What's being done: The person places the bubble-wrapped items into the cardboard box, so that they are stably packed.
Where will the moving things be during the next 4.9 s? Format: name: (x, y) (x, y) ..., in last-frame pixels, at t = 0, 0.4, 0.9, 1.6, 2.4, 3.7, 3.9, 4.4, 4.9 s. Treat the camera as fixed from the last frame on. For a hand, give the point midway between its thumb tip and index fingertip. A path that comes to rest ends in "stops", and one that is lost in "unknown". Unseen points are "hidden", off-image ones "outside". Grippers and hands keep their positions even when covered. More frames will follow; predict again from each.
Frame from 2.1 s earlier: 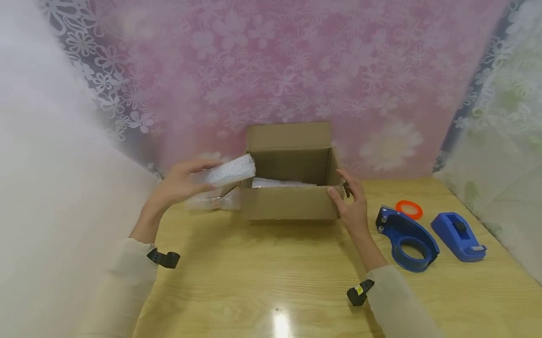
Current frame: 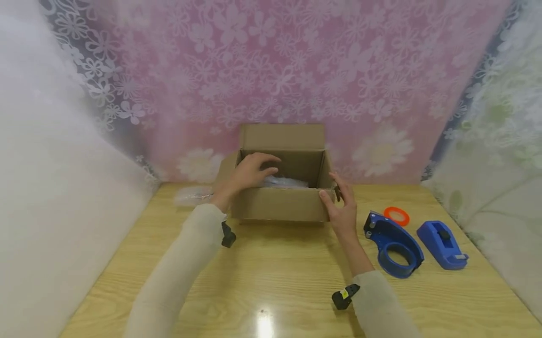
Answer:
short clear bubble-wrapped item: (197, 196) (197, 196) (197, 196) (211, 201) (191, 182) (288, 167) (296, 176) (303, 178) (296, 185)
left hand: (284, 165) (238, 148) (216, 177) (216, 197) (196, 179) (289, 163) (297, 169) (301, 176) (297, 168)

